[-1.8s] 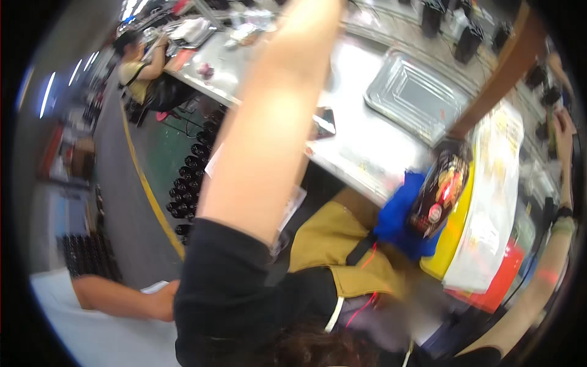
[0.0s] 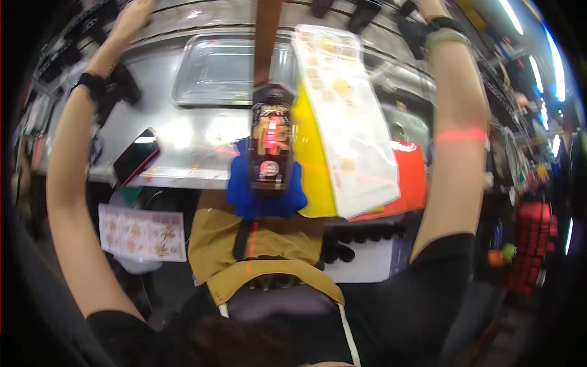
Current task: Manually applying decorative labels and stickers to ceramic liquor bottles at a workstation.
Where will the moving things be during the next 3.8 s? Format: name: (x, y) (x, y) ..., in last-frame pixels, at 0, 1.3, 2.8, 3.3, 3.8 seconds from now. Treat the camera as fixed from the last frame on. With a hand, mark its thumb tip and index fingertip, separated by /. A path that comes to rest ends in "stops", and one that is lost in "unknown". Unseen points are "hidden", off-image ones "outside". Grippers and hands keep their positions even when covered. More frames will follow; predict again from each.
dark green squeegee card: hidden (269, 134) hidden hidden (464, 216)
left hand: (150, 3)/outside outside unknown
right hand: outside (245, 172)/(218, 143) (403, 18)/(406, 16) (394, 100)/(387, 90) (471, 198)/(472, 194)

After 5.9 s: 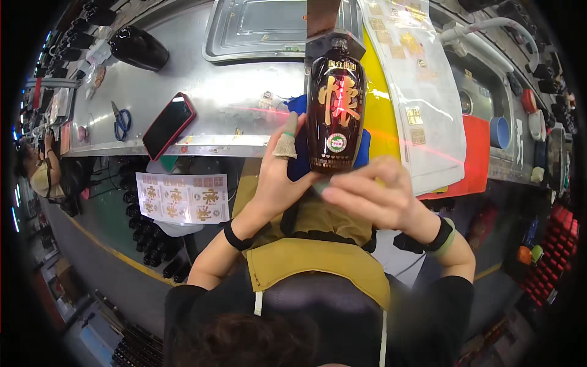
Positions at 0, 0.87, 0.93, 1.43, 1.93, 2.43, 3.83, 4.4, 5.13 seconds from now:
dark ceramic liquor bottle with gold lettering: (336, 110) (334, 110) (333, 110) (327, 108) (327, 107) (323, 108) (333, 110) (336, 103) (337, 102)
dark green squeegee card: (323, 186) (392, 91) (365, 90) (394, 88) (420, 88) (443, 89) (366, 51) (316, 167) (320, 141)
left hand: (320, 171)/(299, 114) (325, 174)/(296, 117) (329, 167)/(301, 110) (321, 158)/(305, 103) (319, 159)/(304, 104) (316, 158)/(300, 103) (322, 164)/(300, 107) (322, 161)/(302, 106) (323, 157)/(299, 103)
right hand: (343, 205)/(329, 195) (397, 101)/(406, 87) (380, 106)/(381, 94) (461, 17)/(461, 3) (476, 28)/(478, 15) (469, 90)/(469, 70) (358, 76)/(351, 66) (338, 142)/(321, 140) (346, 160)/(331, 156)

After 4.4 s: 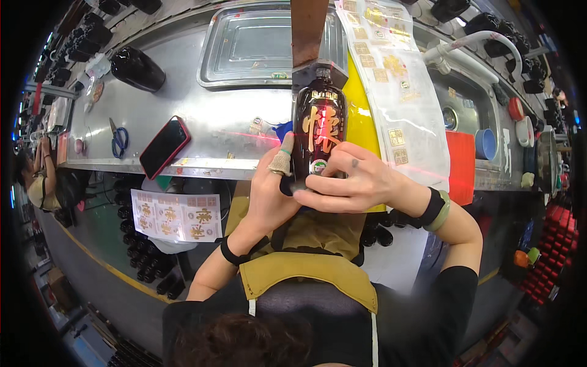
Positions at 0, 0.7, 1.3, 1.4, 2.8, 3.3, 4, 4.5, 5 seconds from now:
dark green squeegee card: (301, 190) (305, 165) (370, 165) (378, 168) (411, 141) (426, 141) (441, 142) (415, 113) (430, 112)
left hand: (308, 183)/(288, 132) (309, 179)/(286, 130) (301, 201)/(289, 164) (315, 185)/(296, 139) (313, 180)/(297, 130) (306, 182)/(294, 131) (317, 181)/(293, 130) (310, 184)/(290, 132) (308, 184)/(290, 132)
right hand: (320, 166)/(304, 165) (330, 182)/(315, 179) (372, 161)/(376, 151) (388, 162)/(392, 151) (426, 122)/(420, 107) unknown

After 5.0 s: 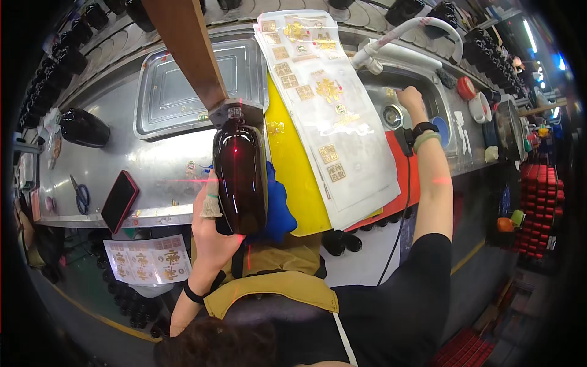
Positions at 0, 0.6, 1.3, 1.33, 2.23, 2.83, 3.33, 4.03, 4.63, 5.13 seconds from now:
dark ceramic liquor bottle with gold lettering: (240, 174) (245, 174) (244, 174) (243, 175) (213, 201) (149, 263) (149, 263) (218, 188) (210, 191) (210, 192)
dark green squeegee card: (363, 119) (384, 115) hidden hidden hidden (308, 161) (304, 152) (288, 155) (285, 158) (286, 161)
small square gold decal: (392, 93) (358, 106) (234, 174) (226, 185) (219, 185) (215, 185) (215, 185) (242, 162) (243, 162) (240, 167)
left hand: (247, 218)/(216, 175) (252, 215)/(215, 172) (256, 219)/(218, 166) (260, 222)/(219, 166) (112, 320)/(115, 213) (131, 357)/(134, 296) (93, 229)/(121, 173) (230, 156)/(238, 141) (234, 162)/(220, 129) (234, 168)/(223, 133)
right hand: (396, 92)/(403, 93) (371, 107)/(373, 104) (274, 165)/(256, 159) (266, 172)/(249, 167) (292, 146)/(289, 125) (287, 155)/(284, 136) (276, 147)/(280, 129) (250, 157)/(267, 128) (251, 161)/(265, 128) (250, 167)/(265, 130)

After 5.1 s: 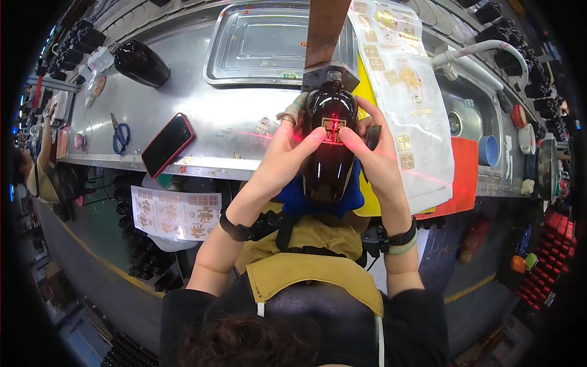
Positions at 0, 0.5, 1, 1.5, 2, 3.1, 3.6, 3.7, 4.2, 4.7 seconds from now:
dark green squeegee card: (372, 137) (373, 137) (372, 138) (375, 137) (374, 138) (375, 136) (375, 135) (375, 135) (366, 147) (347, 176)
right hand: (338, 134)/(355, 103) (343, 131)/(356, 102) (341, 132)/(356, 102) (343, 132)/(357, 102) (340, 133)/(358, 102) (341, 130)/(358, 101) (340, 131)/(357, 102) (340, 130)/(357, 101) (375, 135)/(369, 115) (344, 160)/(350, 150)

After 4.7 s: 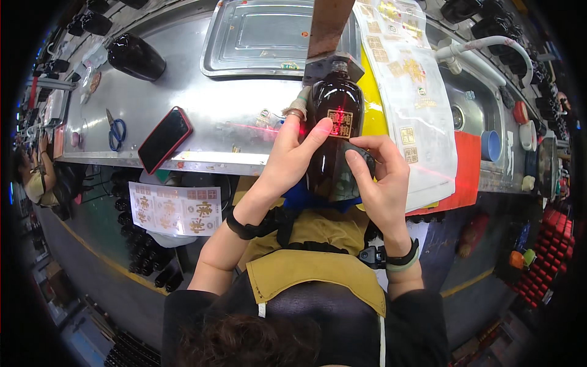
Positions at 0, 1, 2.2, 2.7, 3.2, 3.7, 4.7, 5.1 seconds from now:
dark green squeegee card: (351, 171) (387, 139) (378, 123) (384, 115) (375, 134) (377, 123) (341, 121) (307, 94)
left hand: (330, 120)/(318, 91) (316, 109)/(313, 85) (344, 134)/(312, 87) (330, 120)/(311, 87) (327, 120)/(311, 86) (330, 126)/(310, 85) (236, 118)/(276, 96) (238, 119)/(278, 99)
right hand: (349, 154)/(354, 144) (396, 130)/(393, 119) (345, 113)/(360, 97) (389, 108)/(389, 82) (340, 133)/(360, 121) (382, 115)/(387, 99) (346, 125)/(343, 114) (316, 100)/(306, 80)

